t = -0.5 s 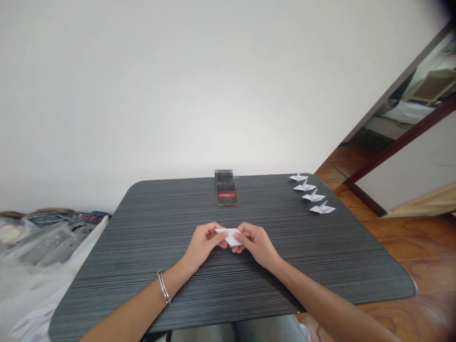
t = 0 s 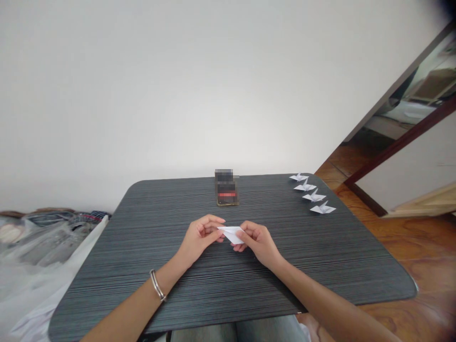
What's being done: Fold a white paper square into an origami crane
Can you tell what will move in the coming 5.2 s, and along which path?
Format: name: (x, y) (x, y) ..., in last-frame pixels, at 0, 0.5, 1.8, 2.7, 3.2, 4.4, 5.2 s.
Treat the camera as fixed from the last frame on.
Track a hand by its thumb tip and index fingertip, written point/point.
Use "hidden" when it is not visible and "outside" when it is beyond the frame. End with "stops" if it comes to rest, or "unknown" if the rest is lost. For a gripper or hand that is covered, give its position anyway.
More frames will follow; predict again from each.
left hand: (225, 232)/(224, 223) (225, 235)/(219, 232) (224, 231)/(222, 224) (226, 233)/(223, 236) (229, 237)/(227, 243) (227, 235)/(226, 243) (228, 236)/(226, 238)

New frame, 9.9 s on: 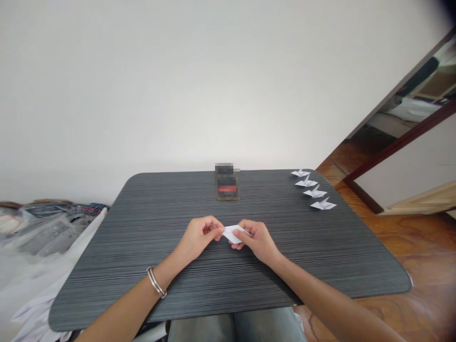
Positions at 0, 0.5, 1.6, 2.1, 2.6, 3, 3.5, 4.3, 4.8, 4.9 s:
left hand: (225, 231)/(223, 233) (227, 233)/(225, 236) (228, 230)/(222, 230) (228, 232)/(225, 229) (224, 228)/(229, 219) (226, 227)/(224, 236) (226, 229)/(223, 238) stops
right hand: (231, 231)/(235, 237) (229, 233)/(233, 239) (233, 227)/(232, 237) (229, 232)/(232, 239) (232, 228)/(236, 237) (233, 228)/(237, 237) (234, 228)/(238, 236) (229, 242)/(229, 239) (236, 230)/(233, 230) (236, 229)/(234, 230)

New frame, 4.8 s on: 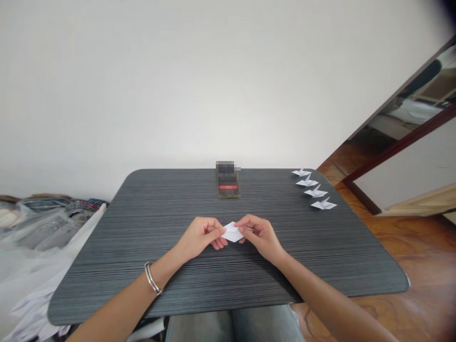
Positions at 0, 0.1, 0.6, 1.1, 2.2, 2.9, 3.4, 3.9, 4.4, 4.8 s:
partly folded white origami paper: (233, 232) (233, 232) (233, 234) (237, 231) (228, 240) (230, 239) (228, 241) (227, 237) (218, 245) (224, 228)
left hand: (230, 229)/(226, 238) (230, 229)/(226, 238) (230, 233)/(228, 240) (229, 229)/(229, 232) (227, 229)/(221, 233) (224, 229)/(224, 225) (223, 225)/(222, 226) (225, 226)/(225, 225) (228, 231)/(223, 232) (225, 232)/(222, 227)
right hand: (238, 228)/(234, 228) (238, 227)/(236, 228) (231, 230)/(234, 234) (237, 226)/(240, 232) (229, 239)/(234, 246) (231, 233)/(232, 236) (229, 238)/(233, 241) (229, 235)/(235, 239) (227, 236)/(231, 243) (235, 226)/(237, 233)

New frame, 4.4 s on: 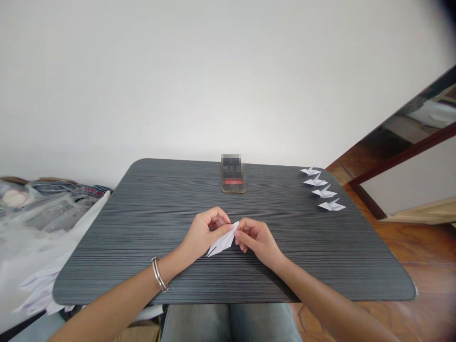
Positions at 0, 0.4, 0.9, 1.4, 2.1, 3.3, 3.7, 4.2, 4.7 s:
partly folded white origami paper: (224, 240) (232, 223) (236, 217) (234, 220) (230, 223) stops
left hand: (235, 226)/(229, 227) (233, 227)/(230, 221) (227, 219)/(234, 221) (231, 223)/(228, 226) (228, 224)/(226, 228) stops
right hand: (234, 232)/(238, 239) (243, 221)/(245, 229) (245, 220)/(249, 226) (245, 224)/(246, 213) (239, 225)/(243, 227) (239, 224)/(241, 229) (244, 220)/(239, 222) (240, 226)/(239, 229) (243, 222)/(240, 230)

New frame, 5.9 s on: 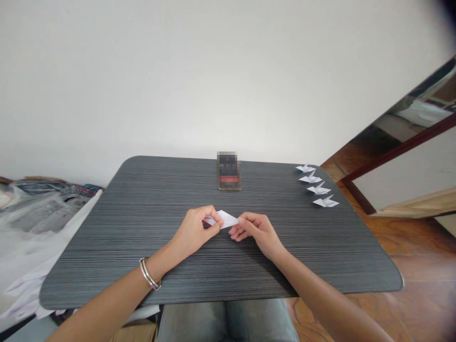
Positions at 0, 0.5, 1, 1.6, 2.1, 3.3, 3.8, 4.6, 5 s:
left hand: (221, 222)/(219, 227) (224, 224)/(220, 227) (224, 226)/(220, 229) (227, 227)/(221, 230) (226, 229)/(220, 224) (228, 229)/(227, 211) (228, 229)/(226, 213) (226, 219)/(225, 203) (223, 218)/(220, 203)
right hand: (237, 219)/(234, 230) (232, 225)/(234, 231) (233, 223)/(235, 235) (232, 223)/(235, 234) (228, 227)/(234, 235) (228, 225)/(234, 236) (228, 226)/(235, 237) (236, 221)/(240, 232) (240, 214)/(237, 224)

